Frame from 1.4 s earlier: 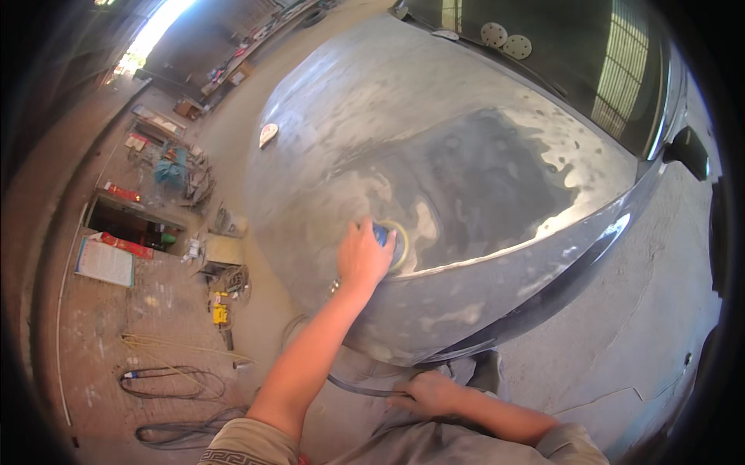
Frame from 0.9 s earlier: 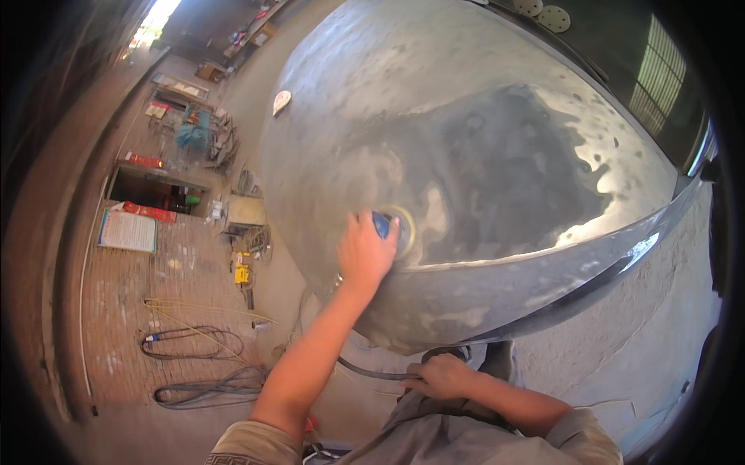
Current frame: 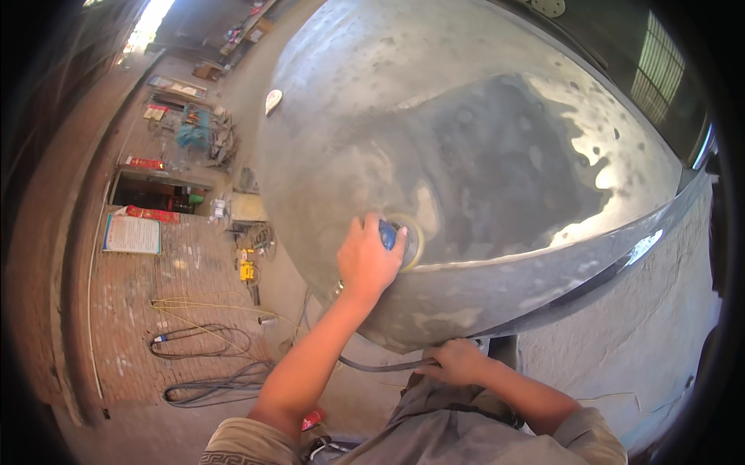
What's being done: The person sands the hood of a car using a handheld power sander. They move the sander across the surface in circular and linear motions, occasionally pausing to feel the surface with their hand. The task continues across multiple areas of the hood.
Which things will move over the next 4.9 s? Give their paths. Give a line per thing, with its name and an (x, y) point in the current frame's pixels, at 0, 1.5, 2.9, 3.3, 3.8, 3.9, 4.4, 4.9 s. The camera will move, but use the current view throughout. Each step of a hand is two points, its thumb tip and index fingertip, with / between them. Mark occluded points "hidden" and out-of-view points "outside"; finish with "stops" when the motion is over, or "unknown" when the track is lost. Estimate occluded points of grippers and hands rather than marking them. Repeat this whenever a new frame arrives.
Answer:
blue pneumatic orbital sander: (396, 239) (427, 208) (418, 193) (413, 192) (424, 187) (431, 186) (381, 207) (416, 173)
left hand: (404, 226)/(379, 217) (433, 196)/(408, 179) (427, 183)/(396, 164) (422, 183)/(398, 169) (430, 181)/(406, 167) (437, 181)/(413, 166) (391, 198)/(369, 188) (424, 169)/(401, 154)
right hand: (420, 370)/(430, 363) (454, 439)/(460, 423) (488, 450)/(498, 440) (478, 445)/(491, 435) (461, 420)/(476, 408) (455, 420)/(472, 407) (492, 447)/(499, 426) (471, 428)/(482, 416)

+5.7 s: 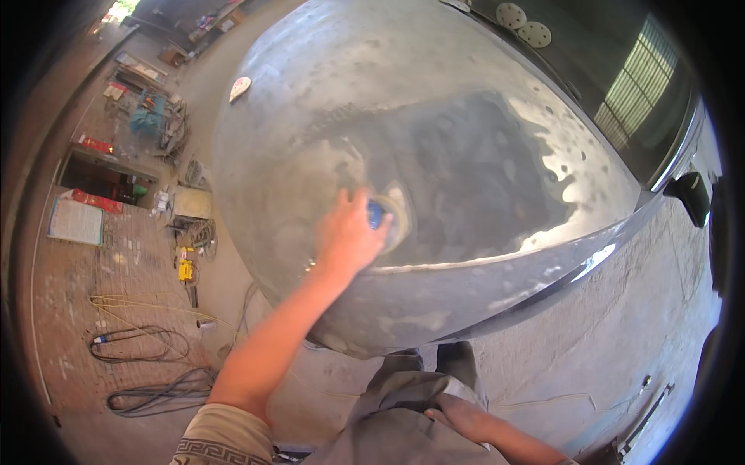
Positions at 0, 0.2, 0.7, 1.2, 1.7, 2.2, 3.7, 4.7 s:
blue pneumatic orbital sander: (380, 219) (368, 218) (361, 233) (422, 215) (428, 177) (446, 180) (380, 99) (367, 107)
dark air hose: hidden hidden (321, 351) (369, 358) (356, 363) (501, 321) (493, 259) (473, 249)
left hand: (387, 216)/(365, 198) (381, 214)/(360, 194) (374, 225)/(351, 209) (427, 214)/(404, 196) (437, 177)/(417, 161) (398, 270)/(378, 237) (317, 210)/(300, 197) unknown
right hand: (426, 416)/(438, 409) (442, 424)/(450, 413) (510, 377)/(512, 363) (498, 252)/(500, 233) (403, 227)/(419, 165) (450, 189)/(444, 155) (367, 100)/(375, 88) (355, 103)/(365, 90)

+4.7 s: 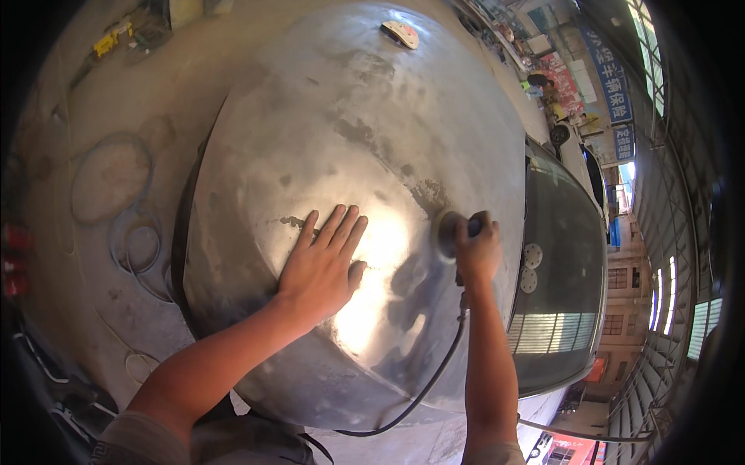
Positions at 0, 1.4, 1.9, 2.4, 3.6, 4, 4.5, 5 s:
blue pneumatic orbital sander: (462, 231) (476, 219) (458, 217) (470, 213) (454, 235) (448, 244) stops
right hand: (463, 220)/(475, 221) (476, 201)/(488, 205) (463, 202)/(476, 204) (471, 198)/(483, 202) (457, 222)/(469, 224) (450, 233)/(464, 234) stops

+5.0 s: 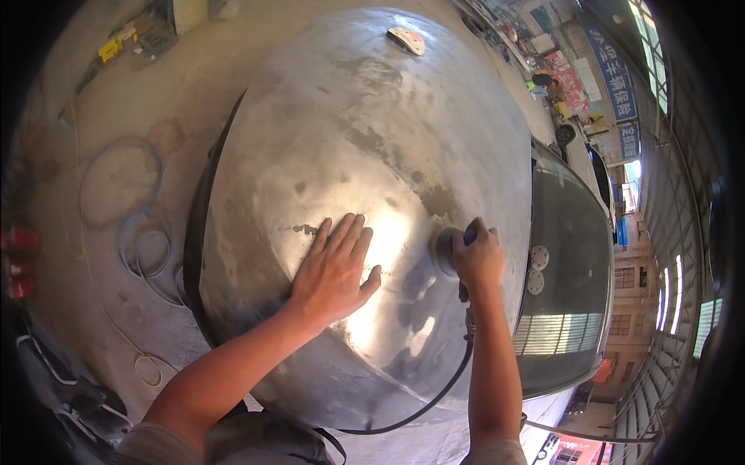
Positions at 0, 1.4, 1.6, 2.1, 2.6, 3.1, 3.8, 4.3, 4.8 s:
blue pneumatic orbital sander: (456, 245) (448, 247) (432, 251) (443, 257) (426, 251) (459, 246) (454, 250) (477, 243) (443, 241)
dark air hose: (435, 400) (417, 414) (413, 410) (414, 413) (410, 408) (418, 412) (418, 410) (426, 408) (428, 398)
left hand: (377, 267)/(365, 231) (373, 262)/(369, 220) (373, 262)/(366, 221) (370, 259)/(362, 225) (366, 258)/(359, 225) (367, 259)/(359, 226) (360, 260)/(357, 220) unknown
right hand: (458, 235)/(470, 234) (443, 240)/(457, 240) (434, 243)/(450, 240) (438, 250)/(452, 249) (434, 244)/(449, 242) (453, 245)/(465, 245) (461, 247)/(472, 242) (480, 234)/(491, 232) (454, 235)/(466, 232)

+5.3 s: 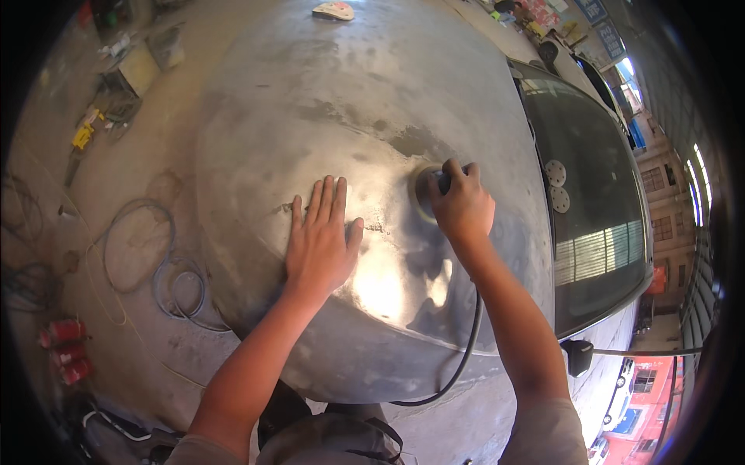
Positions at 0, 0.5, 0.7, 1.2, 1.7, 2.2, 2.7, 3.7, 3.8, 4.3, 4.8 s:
blue pneumatic orbital sander: (434, 188) (416, 228) (434, 211) (439, 225) hidden hidden hidden hidden hidden (439, 191) (435, 221)
dark air hose: (464, 358) (462, 373) (471, 374) (479, 374) (482, 353) (490, 353) (503, 322) (481, 380) (483, 380) (478, 345) (490, 348)
left hand: (357, 221)/(337, 181) (350, 218)/(328, 178) (390, 207)/(370, 166) (472, 201)/(469, 206) (460, 212)/(457, 215) (474, 210)/(467, 217) (469, 220)/(458, 219) (487, 159)/(484, 162) (484, 169)/(480, 171) (473, 153)/(452, 160) (467, 176)/(447, 193)
right hand: (425, 187)/(438, 179) (422, 218)/(435, 208) (431, 212)/(443, 201) (428, 226)/(432, 225) (426, 230)/(426, 231) (434, 239)/(437, 238) (427, 249)/(425, 248) (450, 198)/(452, 187) (445, 210)/(447, 198) (434, 192)/(434, 177) (431, 232)/(433, 210)

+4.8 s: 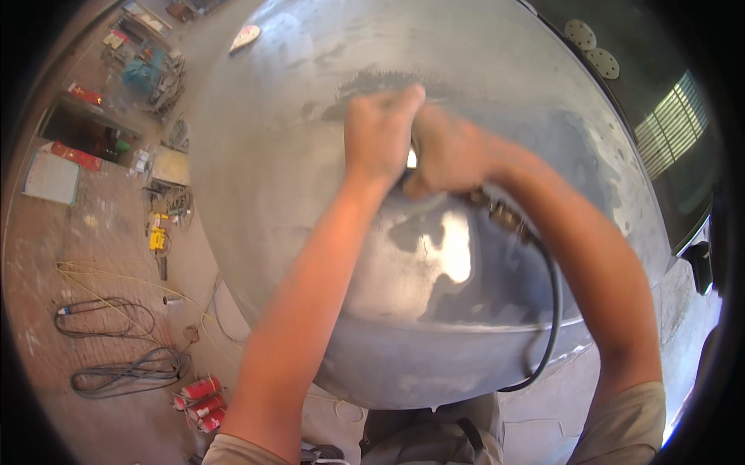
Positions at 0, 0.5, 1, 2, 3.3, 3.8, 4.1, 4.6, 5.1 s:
blue pneumatic orbital sander: (412, 172) (431, 199) (435, 191) (436, 137) (449, 131) (415, 203) (405, 196) (405, 232) (399, 188)
dark air hose: (555, 325) (555, 329) (557, 325) (570, 304) (565, 292) (542, 314) (532, 324) (521, 334) (527, 325)
left hand: (417, 95)/(411, 129) (430, 114)/(421, 152) (428, 102)/(426, 140) (433, 59)/(428, 95) (448, 50)/(436, 73) (398, 103)/(396, 133) (391, 102)/(387, 137) (387, 120)/(386, 153) (379, 87)/(386, 114)
right hand: (412, 189)/(407, 159) (433, 213)/(428, 184) (438, 227)/(433, 195) (440, 151)/(436, 126) (433, 130)/(430, 96) (402, 191)/(401, 178) (394, 183)/(394, 169) (397, 202)/(396, 188) (387, 166)/(384, 150)

